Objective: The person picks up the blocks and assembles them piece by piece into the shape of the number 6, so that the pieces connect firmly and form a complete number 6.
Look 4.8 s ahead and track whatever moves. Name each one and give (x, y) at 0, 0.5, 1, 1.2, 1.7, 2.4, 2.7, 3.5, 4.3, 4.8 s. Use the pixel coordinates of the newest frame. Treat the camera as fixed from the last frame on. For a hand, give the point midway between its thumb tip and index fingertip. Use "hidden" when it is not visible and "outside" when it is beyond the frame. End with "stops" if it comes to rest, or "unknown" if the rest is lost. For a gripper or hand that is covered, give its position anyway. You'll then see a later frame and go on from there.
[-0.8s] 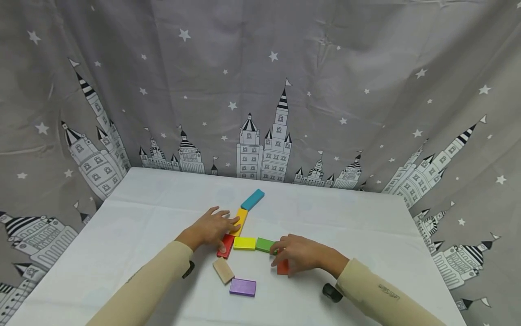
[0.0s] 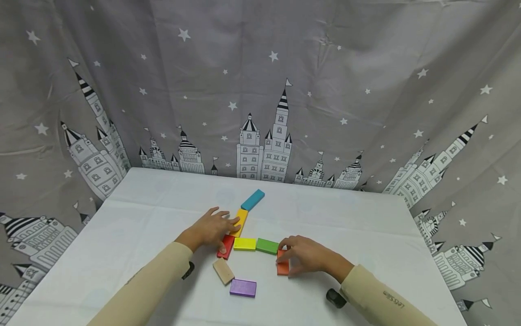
orange block: (282, 264) (283, 265) (279, 270) (278, 272) (272, 276) (267, 279) stops
right hand: (272, 268) (271, 270) (266, 277) (264, 279) (258, 282) (253, 286) (253, 285) (261, 258) (254, 249) (255, 253)

